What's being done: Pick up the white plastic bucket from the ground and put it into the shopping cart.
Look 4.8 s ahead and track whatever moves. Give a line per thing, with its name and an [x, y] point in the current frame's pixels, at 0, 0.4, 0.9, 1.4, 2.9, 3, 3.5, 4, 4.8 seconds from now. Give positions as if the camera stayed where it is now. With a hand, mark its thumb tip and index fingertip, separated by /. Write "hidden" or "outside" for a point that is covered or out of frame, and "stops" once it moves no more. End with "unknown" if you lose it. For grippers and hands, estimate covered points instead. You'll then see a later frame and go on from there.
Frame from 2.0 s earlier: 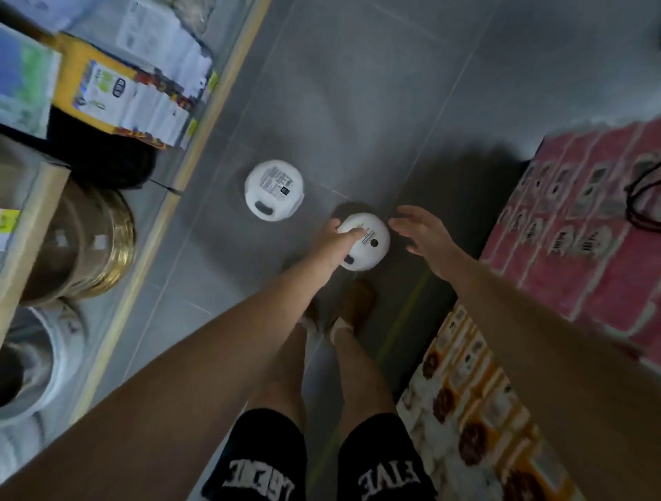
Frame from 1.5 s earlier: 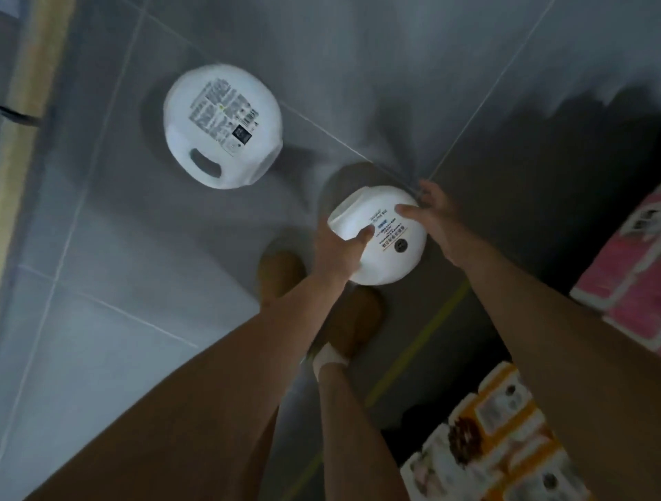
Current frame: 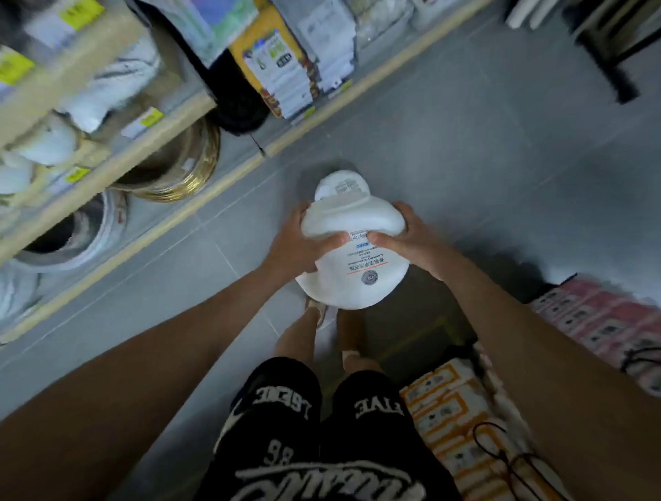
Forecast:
white plastic detergent jug: [352, 251] [192, 295] outside outside outside outside outside outside outside
left hand: [349, 235]/[321, 204] [102, 327]/[76, 271] outside outside outside outside outside outside outside
right hand: [367, 238]/[381, 209] [167, 289]/[170, 198] outside outside outside outside outside outside outside

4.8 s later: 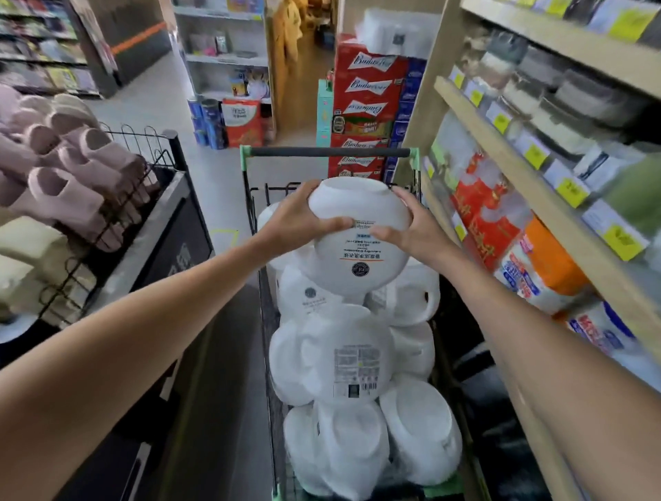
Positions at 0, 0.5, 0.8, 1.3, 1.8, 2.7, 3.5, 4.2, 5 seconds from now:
white plastic detergent jug: [353, 234] [362, 167] [358, 165] [351, 160] [349, 162] [355, 158] [340, 165] [338, 160] hidden
left hand: [352, 223]/[331, 192] [358, 149]/[335, 137] [350, 156]/[331, 140] [346, 144]/[321, 135] [339, 155]/[313, 138] [351, 169]/[322, 144] [334, 183]/[292, 158] [352, 189]/[339, 163] outside
right hand: [368, 229]/[389, 189] [376, 155]/[380, 146] [370, 157]/[375, 144] [363, 147]/[371, 140] [355, 150]/[368, 137] [368, 169]/[378, 148] [351, 180]/[367, 149] [375, 189]/[388, 173] outside

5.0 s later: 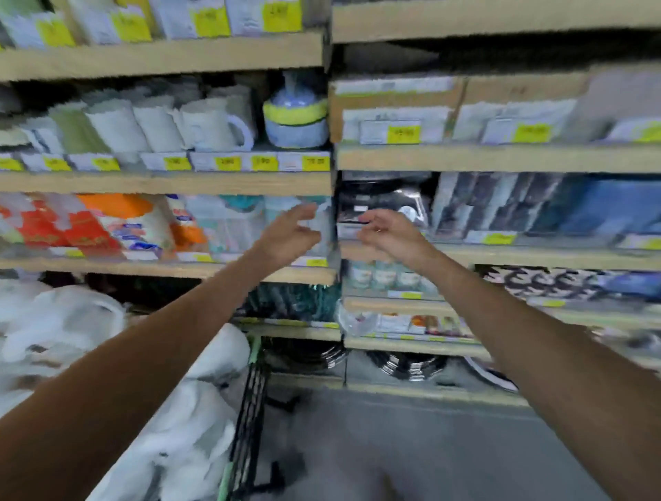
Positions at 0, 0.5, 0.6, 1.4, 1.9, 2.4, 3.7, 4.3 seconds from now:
left hand: [315, 235]/[315, 208] outside outside outside outside outside outside outside
right hand: [361, 238]/[358, 226] outside outside outside outside outside outside outside

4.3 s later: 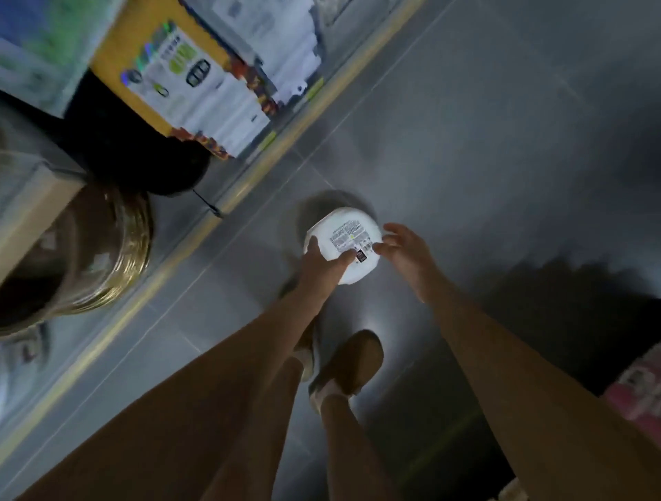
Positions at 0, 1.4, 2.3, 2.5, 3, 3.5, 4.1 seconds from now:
white plastic detergent jug: [344, 244] [350, 287] hidden hidden hidden hidden hidden
left hand: [366, 244]/[329, 235] [315, 292]/[275, 263] unknown
right hand: [373, 253]/[381, 232] [342, 281]/[363, 250] unknown

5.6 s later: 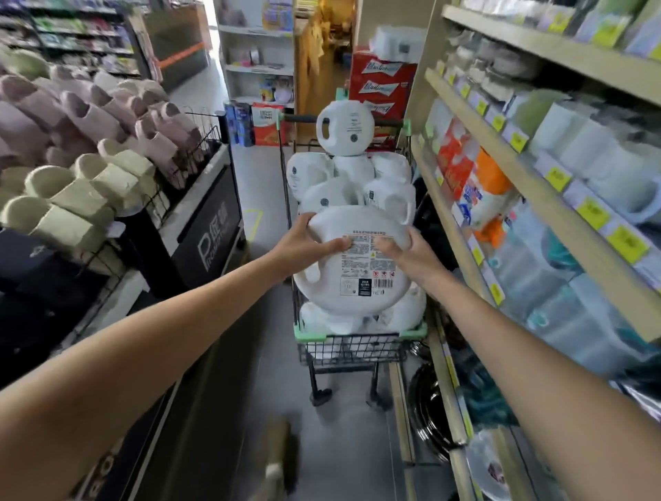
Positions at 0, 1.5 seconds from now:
white plastic detergent jug: [353, 260] [349, 149]
left hand: [350, 240]/[325, 218] [344, 137]/[328, 123]
right hand: [370, 237]/[385, 229] [360, 145]/[377, 139]

